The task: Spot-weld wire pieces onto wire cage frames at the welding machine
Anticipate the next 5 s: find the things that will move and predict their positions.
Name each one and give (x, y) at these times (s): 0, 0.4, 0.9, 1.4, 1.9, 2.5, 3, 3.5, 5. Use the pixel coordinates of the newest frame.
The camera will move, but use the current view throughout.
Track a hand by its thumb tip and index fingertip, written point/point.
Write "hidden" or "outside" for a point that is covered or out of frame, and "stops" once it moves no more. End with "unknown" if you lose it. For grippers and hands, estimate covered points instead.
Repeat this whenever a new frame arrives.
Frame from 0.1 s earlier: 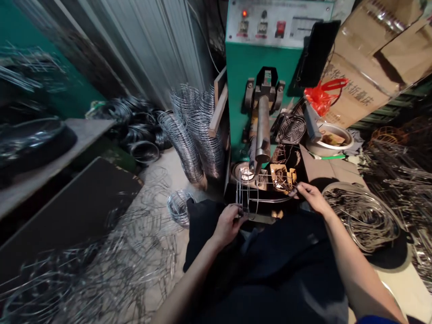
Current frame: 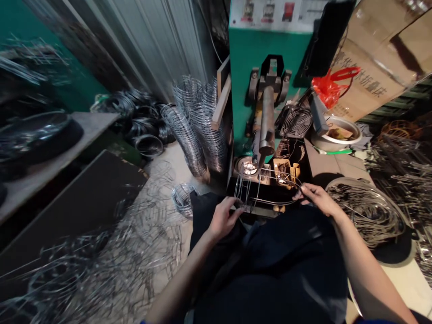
left hand: (245, 209)/(244, 206) (247, 222)/(241, 222) (251, 216)/(241, 215) (252, 203)/(242, 205) (248, 194)/(239, 199) (260, 194)/(247, 195) (260, 192)/(247, 194) (242, 238)/(230, 238) (262, 183)/(252, 184)
right hand: (300, 186)/(297, 195) (289, 188)/(290, 196) (280, 192)/(286, 199) (278, 190)/(282, 198) (277, 192)/(281, 197) (278, 161)/(281, 167) (274, 171)/(278, 177) (282, 175)/(283, 179) (275, 151)/(275, 154)

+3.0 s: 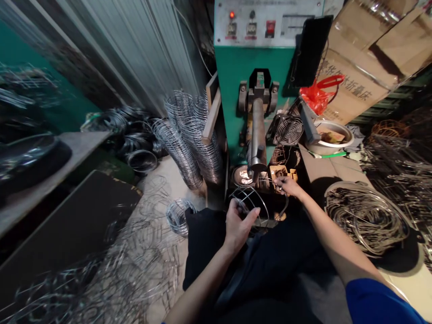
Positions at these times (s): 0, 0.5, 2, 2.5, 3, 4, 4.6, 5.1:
left hand: (257, 211)/(244, 213) (239, 268)/(227, 267) (259, 200)/(248, 200) (255, 194)/(247, 193) (254, 194)/(246, 191) (225, 255)/(224, 246) (253, 206)/(250, 197) (252, 196)/(250, 187)
right hand: (271, 183)/(275, 188) (279, 190)/(280, 193) (269, 162)/(270, 165) (265, 157)/(266, 159) unknown

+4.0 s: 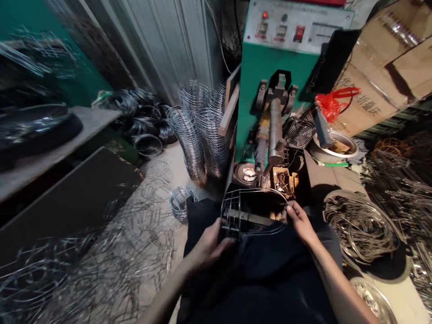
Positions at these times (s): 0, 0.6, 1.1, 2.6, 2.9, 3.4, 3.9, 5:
left hand: (232, 237)/(230, 229) (261, 197)/(258, 189) (261, 187)/(259, 179) (260, 179)/(257, 172) (258, 193)/(257, 185) (250, 197)/(251, 191) (248, 198)/(248, 186) (233, 212)/(228, 190)
right hand: (287, 207)/(286, 212) (286, 248)/(289, 249) (269, 238)/(272, 238) (261, 227)/(262, 227) (266, 239)/(266, 237) (271, 247)/(271, 246) (282, 248)/(282, 247) (301, 259)/(298, 253)

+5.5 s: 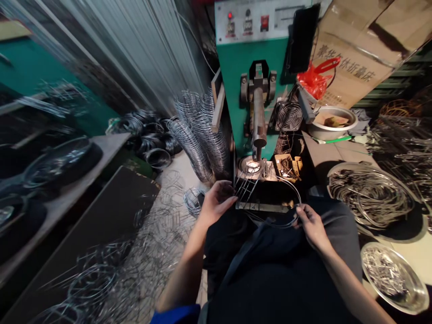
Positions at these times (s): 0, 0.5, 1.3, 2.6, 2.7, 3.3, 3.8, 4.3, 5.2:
left hand: (236, 198)/(231, 185) (237, 201)/(237, 187) (249, 192)/(248, 192) (245, 187)/(243, 191) (245, 186)/(244, 190) (245, 185)/(246, 186) (245, 180)/(245, 181) (245, 177)/(245, 178) (249, 175)/(248, 177)
right hand: (296, 207)/(298, 214) (299, 205)/(303, 205) (304, 179)/(302, 183) (289, 180)/(294, 183) (289, 175)/(293, 179) (286, 172)/(293, 178) (281, 169)/(293, 175) (278, 165)/(290, 171) (273, 159)/(289, 162)

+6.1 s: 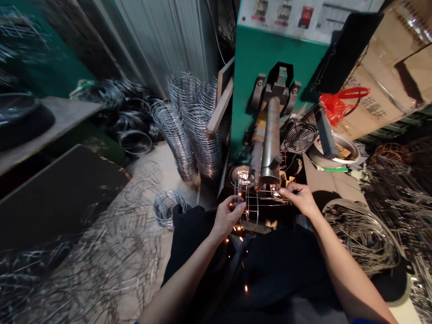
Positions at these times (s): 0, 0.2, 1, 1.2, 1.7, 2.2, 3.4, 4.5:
left hand: (246, 203)/(243, 203) (245, 203)/(243, 203) (243, 198)/(243, 197) (242, 197)/(242, 197) (244, 191)/(243, 192) (246, 189)/(243, 190) unknown
right hand: (281, 190)/(293, 197) (290, 195)/(295, 200) (277, 197)/(286, 204) (277, 196)/(286, 204) (277, 190)/(286, 198) (278, 189)/(286, 197) (296, 218)/(293, 222) (275, 228)/(271, 224)

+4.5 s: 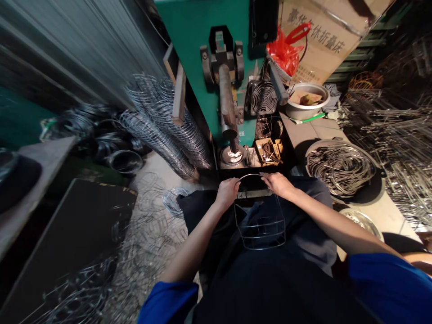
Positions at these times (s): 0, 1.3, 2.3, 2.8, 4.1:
left hand: (239, 182)/(242, 184) (222, 163)/(224, 167) (221, 163)/(224, 166) (223, 163)/(223, 166) (232, 201)/(243, 201)
right hand: (261, 179)/(259, 178) (249, 157)/(246, 159) (248, 155)/(244, 156) (248, 157)/(254, 164) (299, 171)/(295, 167)

